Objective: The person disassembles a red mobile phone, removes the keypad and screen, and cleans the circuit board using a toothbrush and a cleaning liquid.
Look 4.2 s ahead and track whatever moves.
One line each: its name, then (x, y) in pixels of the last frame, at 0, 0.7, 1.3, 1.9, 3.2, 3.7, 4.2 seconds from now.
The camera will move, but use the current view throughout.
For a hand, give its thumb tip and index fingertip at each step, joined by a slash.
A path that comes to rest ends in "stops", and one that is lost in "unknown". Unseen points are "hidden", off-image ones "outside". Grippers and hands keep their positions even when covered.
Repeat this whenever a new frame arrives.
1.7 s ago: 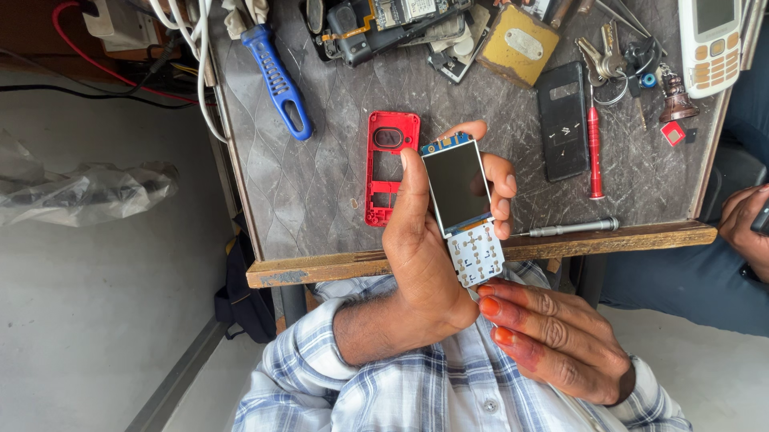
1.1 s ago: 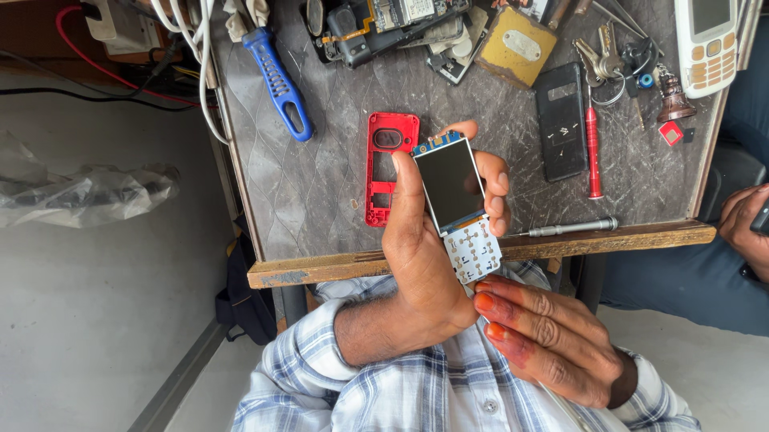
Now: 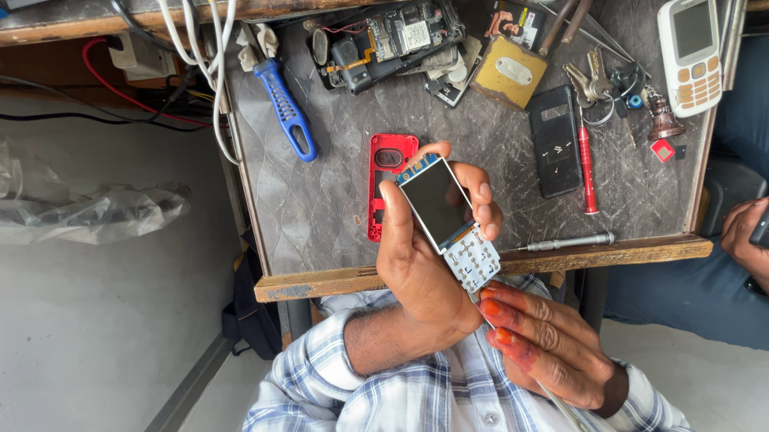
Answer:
metal pry tool: (543, 386) (541, 388) hidden hidden hidden hidden (562, 386)
left hand: (377, 185)/(442, 150) (366, 190)/(434, 155) (361, 195)/(430, 155) (366, 194)/(435, 156) stops
right hand: (489, 330)/(502, 324) (491, 330)/(503, 326) (483, 333)/(492, 328) (481, 337)/(487, 330) (484, 337)/(495, 333) (483, 336)/(491, 336) (496, 341)/(515, 331)

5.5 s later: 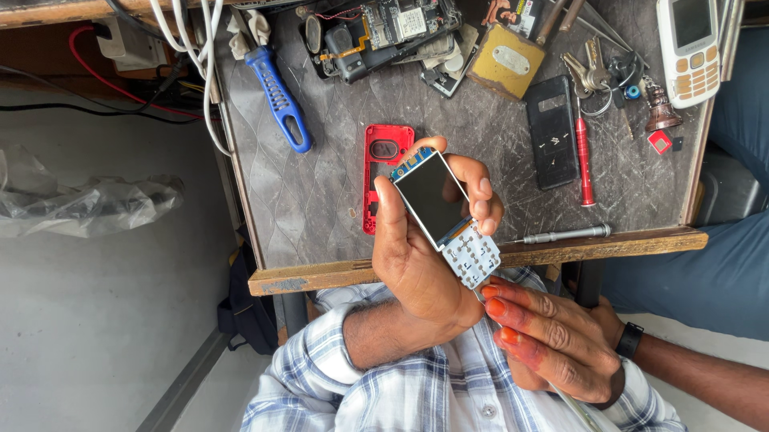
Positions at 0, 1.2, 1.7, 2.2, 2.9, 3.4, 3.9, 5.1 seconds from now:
white keypad membrane: (471, 254) (468, 255) (469, 254) (469, 250) (464, 245) (463, 244) (464, 236) (462, 243)
metal pry tool: (556, 390) (538, 400) (611, 378) (541, 331) (511, 283) (508, 284) (516, 269) (524, 280)
left hand: (368, 182)/(441, 151) (363, 183)/(429, 145) (376, 185)/(434, 146) (391, 176)/(443, 147) (395, 178)/(444, 149) (396, 175)/(442, 147) (385, 187)/(430, 148) (385, 181)/(433, 147)
right hand: (495, 343)/(512, 330) (487, 329)/(496, 327) (532, 320)/(531, 306) (480, 279)/(483, 265) (468, 275)/(484, 254) (474, 274)/(481, 255) (472, 260)/(488, 247) (473, 285)/(482, 251)

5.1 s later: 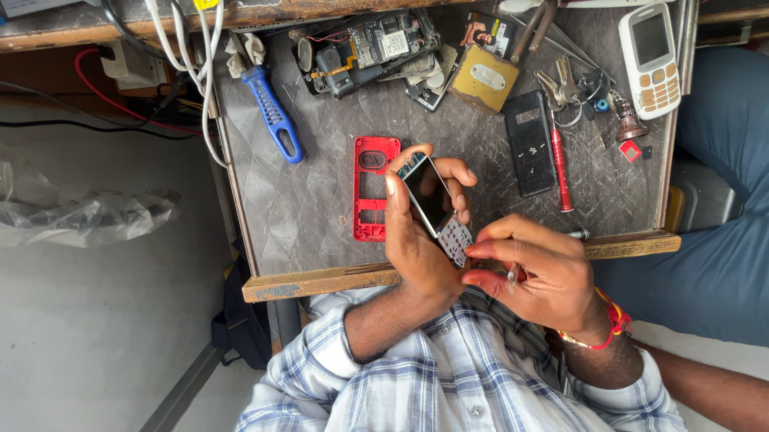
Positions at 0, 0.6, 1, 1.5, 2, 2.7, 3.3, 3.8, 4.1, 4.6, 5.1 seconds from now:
blue phone circuit board with screen: (436, 210) (437, 210) (439, 209) (438, 210) (436, 207) (437, 205) (439, 204) (440, 203) (442, 202) (420, 201) (460, 190)
white keypad membrane: (455, 240) (460, 233) (460, 236) (463, 231) (459, 230) (482, 221) (488, 217) (489, 216) (492, 216) (518, 205) (549, 199)
metal pry tool: (514, 275) (522, 250) (501, 291) (523, 238) (490, 267) (568, 248) (587, 228) (590, 217) (596, 223) (614, 228) (646, 224)
left hand: (383, 180)/(427, 150) (385, 183)/(430, 150) (386, 182)/(430, 150) (386, 182)/(430, 150) (383, 184)/(426, 148) (382, 179)/(430, 147) (383, 176)/(432, 144) (387, 172)/(435, 142) (385, 173)/(433, 141) (361, 183)/(401, 140) (476, 169)/(455, 129)
right hand: (466, 281)/(474, 248) (470, 253)/(486, 239) (463, 260)/(473, 241) (475, 243)/(486, 229) (469, 251)/(474, 232) (499, 226)/(501, 222) (509, 225)/(506, 216) (511, 220)/(507, 210) (514, 220)/(510, 213) (542, 210)/(531, 205) (571, 208)/(567, 198)

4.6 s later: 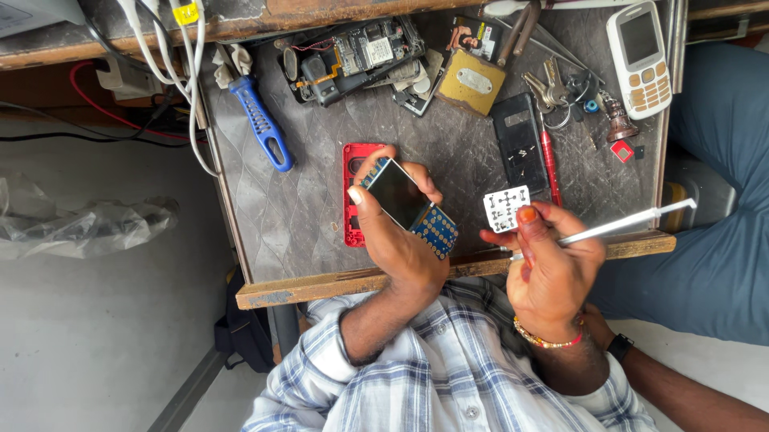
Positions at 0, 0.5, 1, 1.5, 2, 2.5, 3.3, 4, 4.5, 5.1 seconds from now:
blue phone circuit board with screen: (408, 208) (448, 195) (469, 202) (471, 204) (477, 196) (477, 196) (477, 196) (477, 196) (477, 196) (476, 161)
white keypad membrane: (507, 209) (535, 202) (555, 198) (538, 191) (599, 76) hidden outside hidden hidden hidden
metal pry tool: (603, 229) (629, 222) (649, 217) (624, 197) (666, 172) (639, 199) (653, 193) (683, 177) (586, 158) (600, 144)
left hand: (350, 192)/(390, 150) (464, 175)/(443, 137) (476, 195)/(478, 145) (487, 191)/(485, 167) (554, 116)/(550, 97) unknown
right hand: (532, 213)/(521, 208) (560, 211)/(556, 201) (577, 208)/(577, 198) (566, 198)/(560, 185) (603, 174)/(583, 158) (580, 197)/(564, 180) (596, 185)/(583, 168) (630, 176)/(619, 152) (608, 180)/(613, 152) (621, 162)/(638, 144)

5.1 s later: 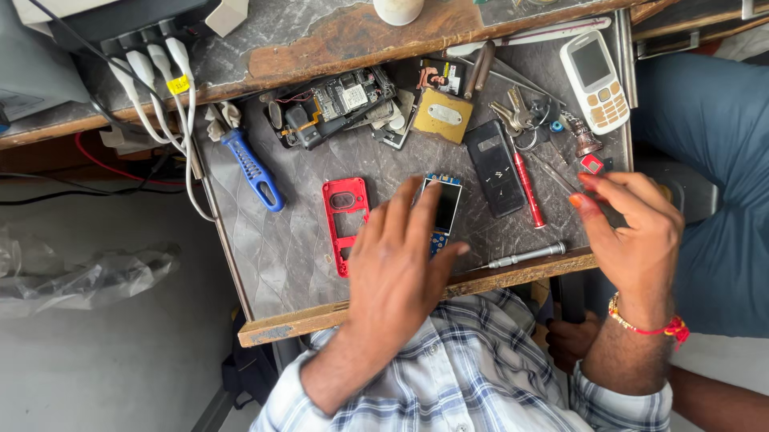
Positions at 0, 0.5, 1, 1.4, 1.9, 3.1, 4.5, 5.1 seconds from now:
blue phone circuit board with screen: (440, 218) (421, 230) (401, 247) (409, 268) (387, 268) (391, 261) (367, 266) (355, 261)
metal pry tool: (560, 180) (570, 195) stops
white and pink toothbrush: (529, 37) (529, 37) (529, 37) (529, 37) (542, 48) (571, 113) (470, 308) (443, 289)
red phone housing frame: (348, 226) (363, 217) (344, 218) (344, 218) (344, 218) (344, 218) hidden hidden
left hand: (459, 249)/(426, 182) (432, 253)/(401, 160) (433, 255)/(376, 199) (333, 239)/(389, 206) (313, 216)/(386, 209) (331, 212)/(393, 213) (298, 220)/(368, 216) (283, 232)/(351, 217)
right hand: (577, 198)/(589, 182) (592, 218)/(594, 201) (435, 274)/(426, 246) (447, 272)/(415, 266) (549, 79)/(530, 58) (470, 278)/(419, 286) (458, 312)/(458, 270) (457, 303)/(431, 278)

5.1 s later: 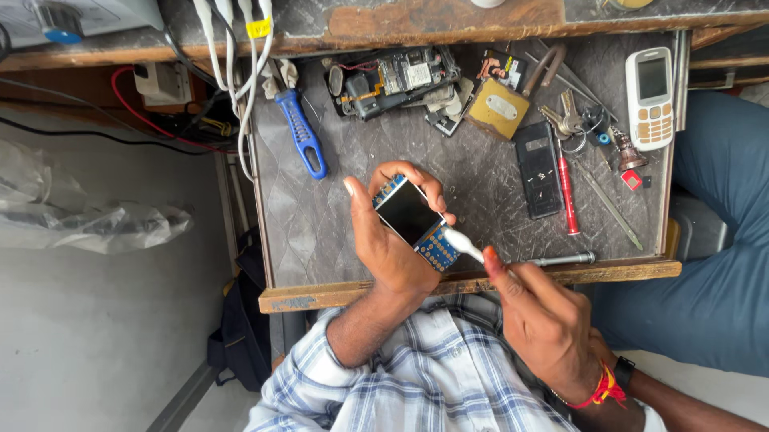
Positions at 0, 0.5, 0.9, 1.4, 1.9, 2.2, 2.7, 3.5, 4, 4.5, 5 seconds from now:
white and pink toothbrush: (499, 268) (483, 278) (488, 266) (479, 294) (481, 305) (533, 274) (507, 304) (484, 302) (518, 291) (473, 309) (482, 291)
left hand: (344, 182)/(414, 180) (343, 181)/(415, 179) (347, 174)/(414, 179) (348, 169)/(414, 178) (347, 168)/(408, 176) (338, 166)/(404, 175) (332, 170)/(402, 173) (328, 177)/(396, 177) (337, 175)/(407, 180) (347, 171)/(414, 179) (351, 172)/(415, 186)
right hand: (495, 288)/(479, 257) (485, 288)/(466, 258) (484, 288)/(462, 259) (484, 305)/(466, 273) (487, 303)/(477, 276) (535, 284)/(536, 249) (519, 320)/(520, 282) (491, 330)/(476, 295) (521, 309)/(516, 268) (490, 328)/(472, 287) (493, 309)/(477, 267)

